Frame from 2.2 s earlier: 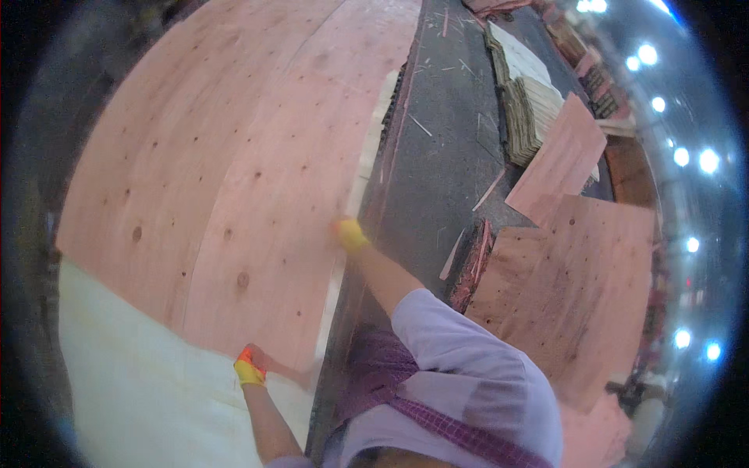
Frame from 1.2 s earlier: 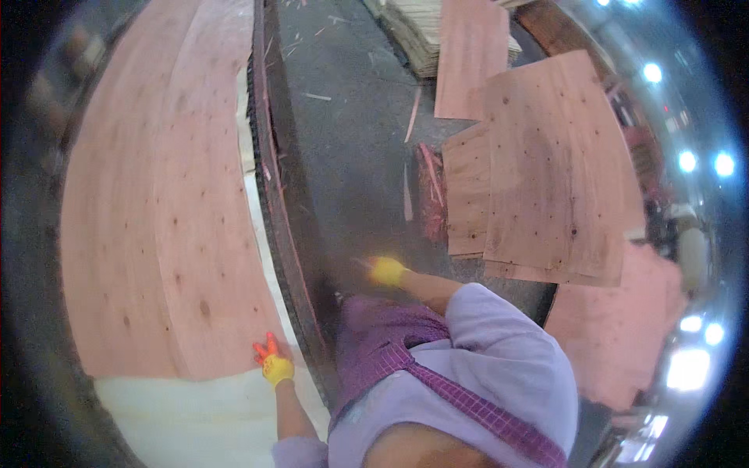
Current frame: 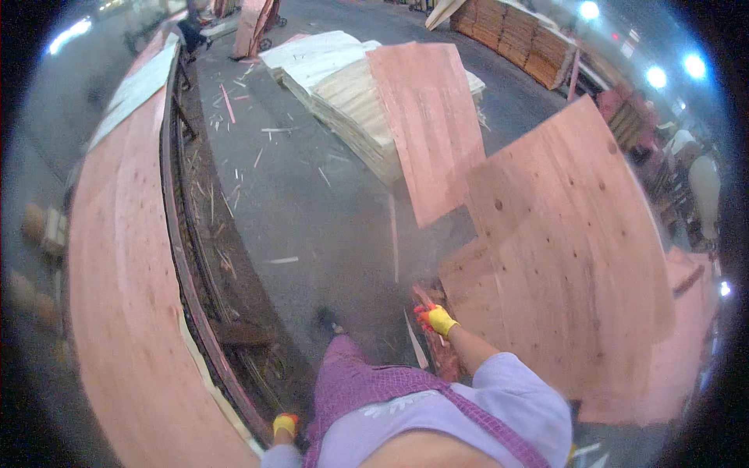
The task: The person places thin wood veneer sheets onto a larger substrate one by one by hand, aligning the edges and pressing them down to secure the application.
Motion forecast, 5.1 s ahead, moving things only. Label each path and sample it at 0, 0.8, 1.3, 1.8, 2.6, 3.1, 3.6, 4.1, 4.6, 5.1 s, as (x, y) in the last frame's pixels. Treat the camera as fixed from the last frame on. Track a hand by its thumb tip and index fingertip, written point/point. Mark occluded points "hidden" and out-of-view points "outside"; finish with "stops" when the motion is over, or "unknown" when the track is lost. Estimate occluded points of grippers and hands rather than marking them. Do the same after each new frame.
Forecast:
small metal veneer knife: (421, 307) (391, 187) (382, 62) (372, 61) (377, 57) (423, 119) (379, 126) (313, 112) (172, 66) (221, 368)
narrow pink veneer strip: hidden hidden hidden (382, 110) (392, 107) (337, 155) (247, 142) (298, 210) (184, 164) (297, 465)
left hand: (295, 420)/(295, 421) (268, 260)/(265, 255) (311, 147)/(306, 145) (368, 71)/(361, 63) (385, 74)/(383, 72) (288, 135)/(285, 133) (137, 208)/(127, 200) (332, 428)/(317, 424) (412, 438)/outside outside
right hand: (421, 318)/(418, 311) (389, 190)/(388, 191) (380, 65)/(381, 63) (378, 63)/(377, 63) (382, 60)/(382, 60) (422, 125)/(416, 117) (372, 132)/(368, 133) (299, 96)/(294, 103) (154, 74)/(154, 79) (234, 367)/(214, 388)

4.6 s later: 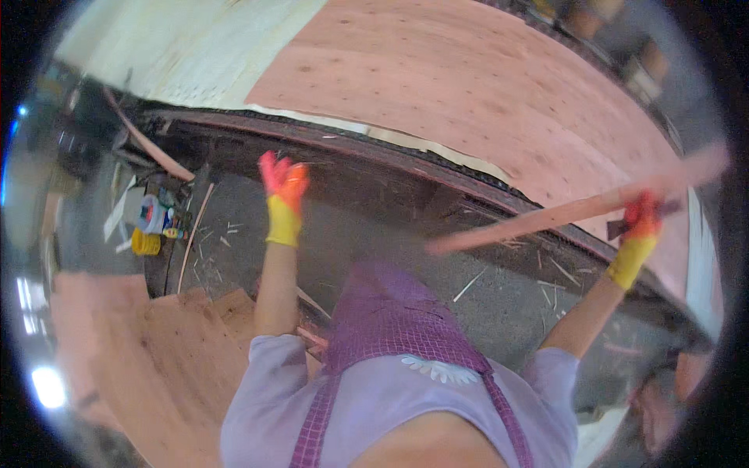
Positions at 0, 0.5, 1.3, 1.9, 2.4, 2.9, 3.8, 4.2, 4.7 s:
small metal veneer knife: (641, 219) (408, 128) (436, 192) (436, 197) (436, 200) (438, 188) hidden hidden (92, 401)
narrow pink veneer strip: (579, 211) (336, 120) (347, 159) (384, 174) (396, 175) (400, 168) (401, 158) (445, 165) (445, 165)
large knotty pink veneer sheet: (170, 374) (170, 374) (170, 374) (170, 374) (170, 374) (170, 374) (170, 374) (170, 374) (168, 421)
left hand: (295, 172)/(269, 159) (279, 111)/(272, 108) (277, 138)/(258, 145) (276, 147)/(268, 149) (277, 143)/(274, 150) (305, 160)/(317, 146) (331, 141)/(342, 139) (354, 148)/(359, 148) (302, 192)/(298, 191)
right hand: (641, 197)/(637, 197) (404, 136)/(401, 116) (446, 174)/(441, 182) (433, 198)/(429, 202) (432, 193)/(426, 196) (427, 189)/(421, 190) (237, 297)/(239, 301) (182, 321)/(184, 324) (97, 404)/(100, 408)

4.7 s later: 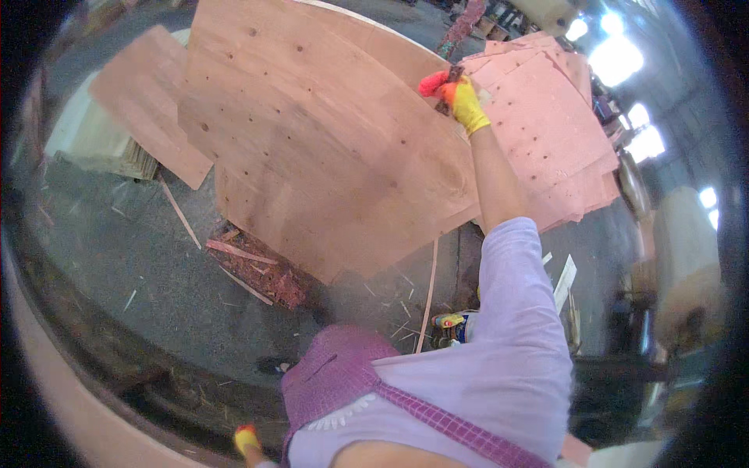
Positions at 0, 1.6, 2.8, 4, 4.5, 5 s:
small metal veneer knife: (449, 89) hidden (336, 318) outside outside outside
large knotty pink veneer sheet: (328, 135) (254, 186) (170, 286) outside outside outside
left hand: (241, 424)/(247, 425) (232, 201)/(239, 202) (171, 327)/(183, 316) outside outside outside
right hand: (437, 91)/(430, 88) (309, 261)/(299, 236) (345, 319)/(308, 315) outside outside outside

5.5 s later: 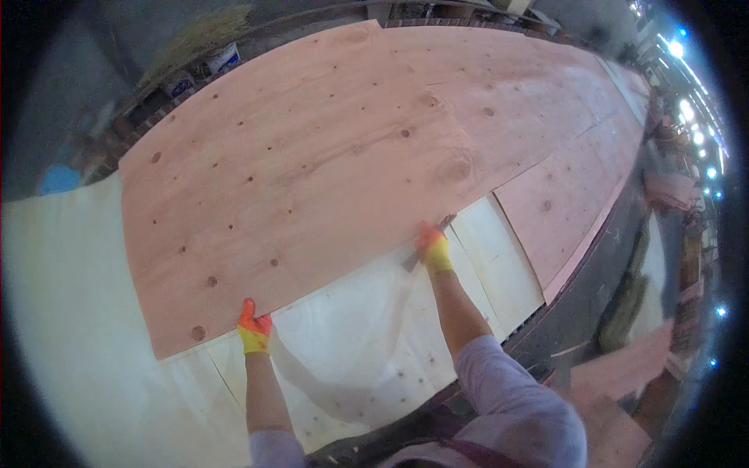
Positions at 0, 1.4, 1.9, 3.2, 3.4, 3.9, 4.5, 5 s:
small metal veneer knife: (428, 243) (430, 233) (427, 237) outside outside hidden outside outside
large knotty pink veneer sheet: (298, 181) (351, 192) (402, 199) (611, 456) stops
large knotty pink veneer sheet: (609, 433) (609, 433) (609, 433) (609, 433) (609, 433) (609, 433) outside (562, 457)
left hand: (248, 303)/(248, 295) (244, 297)/(248, 291) (240, 296)/(246, 293) (340, 369)/(333, 351) (370, 385)/(374, 368) (516, 467)/(532, 457) outside outside
right hand: (424, 228)/(429, 230) (424, 221)/(424, 225) (422, 224)/(423, 229) outside outside unknown

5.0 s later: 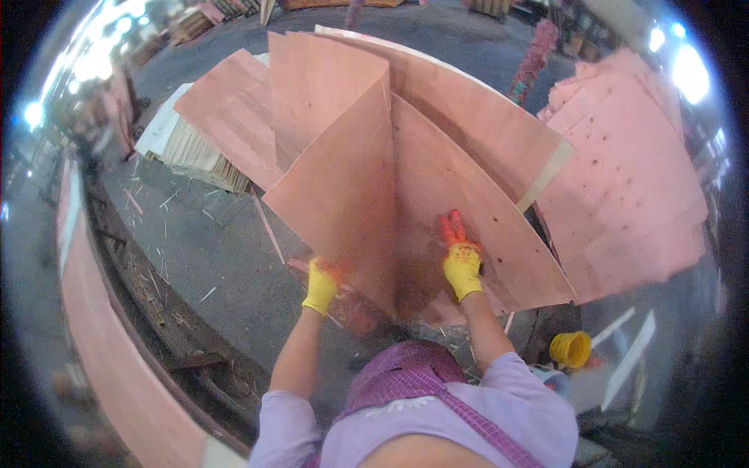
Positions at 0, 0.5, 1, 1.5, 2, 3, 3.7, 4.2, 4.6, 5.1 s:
small metal veneer knife: (459, 240) (468, 227) (472, 226) (469, 224) (412, 261) outside (370, 423) (357, 433) (342, 454) (325, 466)
large knotty pink veneer sheet: (339, 187) (284, 203) (247, 257) (235, 282) (281, 187) outside (350, 465) (348, 467) (343, 461) (327, 463)
left hand: (339, 264)/(337, 256) (244, 293)/(245, 286) (236, 367)/(229, 362) (255, 362)/(242, 358) (303, 335)/(286, 334) outside outside outside outside outside
right hand: (452, 253)/(448, 221) (471, 229)/(463, 204) (471, 226)/(462, 202) (467, 225)/(456, 204) (405, 261)/(402, 257) outside (361, 434)/(365, 428) (357, 444)/(358, 442) (345, 461)/(342, 461) outside/(321, 466)

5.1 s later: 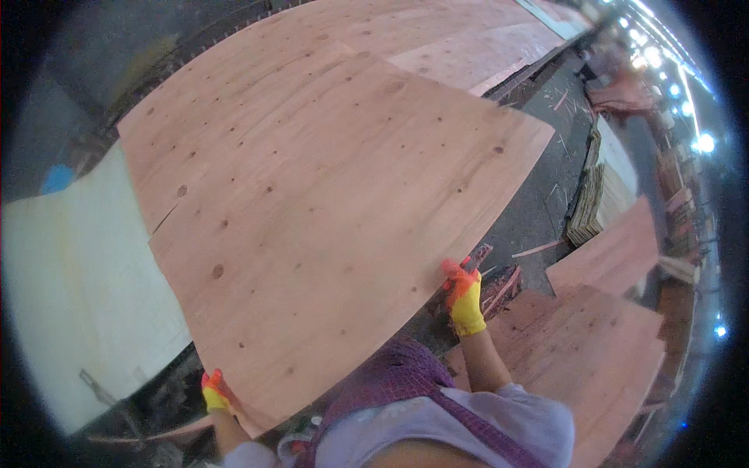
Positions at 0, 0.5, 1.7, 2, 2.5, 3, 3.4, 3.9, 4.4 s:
small metal veneer knife: (468, 269) (456, 275) (437, 305) (444, 303) (454, 289) (457, 290) (455, 295) (455, 300) (470, 295)
large knotty pink veneer sheet: (334, 216) (330, 223) (329, 229) (325, 218) (313, 237) (312, 236) (316, 237) (311, 231) (313, 221)
left hand: (214, 371)/(213, 365) (217, 370)/(210, 364) (212, 372)/(204, 365) (223, 375)/(215, 369) (230, 376)/(222, 373) (230, 372)/(224, 369) (230, 377)/(226, 375) (234, 337)/(213, 320) (252, 271)/(229, 254)
right hand: (450, 265)/(457, 259) (438, 273)/(439, 269) (442, 283)/(424, 286) (447, 278)/(432, 284) (444, 279)/(440, 280) (446, 279)/(443, 279) (447, 284)/(442, 281) (447, 286)/(441, 284) (471, 276)/(465, 279)

